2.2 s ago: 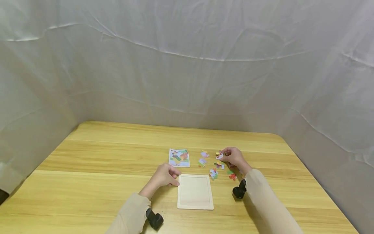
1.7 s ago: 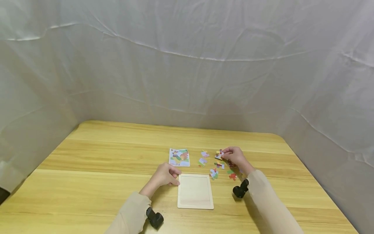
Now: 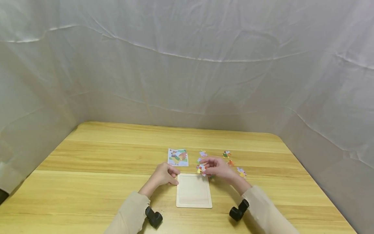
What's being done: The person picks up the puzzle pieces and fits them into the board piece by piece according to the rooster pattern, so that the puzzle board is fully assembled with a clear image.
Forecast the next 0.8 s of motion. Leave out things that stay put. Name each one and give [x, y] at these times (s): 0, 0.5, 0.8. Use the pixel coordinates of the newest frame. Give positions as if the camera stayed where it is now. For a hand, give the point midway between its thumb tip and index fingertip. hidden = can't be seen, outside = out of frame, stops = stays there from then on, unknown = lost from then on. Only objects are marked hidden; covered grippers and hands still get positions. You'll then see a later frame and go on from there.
rooster head puzzle piece: [202, 170] [196, 173] [193, 178]
right hand: [203, 167] [198, 173] [196, 173]

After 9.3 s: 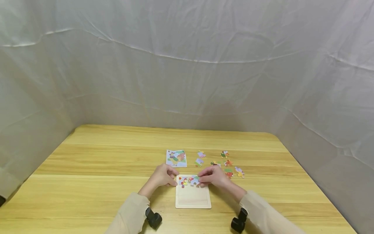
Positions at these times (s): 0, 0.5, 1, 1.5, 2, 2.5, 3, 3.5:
right hand: [199, 178] [196, 179] [197, 179] [196, 179] [194, 181] [194, 182] stops

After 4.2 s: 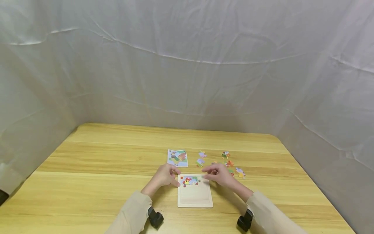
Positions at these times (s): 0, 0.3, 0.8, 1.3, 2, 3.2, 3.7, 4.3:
green and red puzzle piece: [231, 172] [231, 172] [231, 172] [231, 172] [230, 174] [215, 175] [205, 180] [201, 182]
right hand: [204, 174] [213, 175] [227, 172] [232, 173] [231, 174] [219, 172] [209, 176] [205, 178]

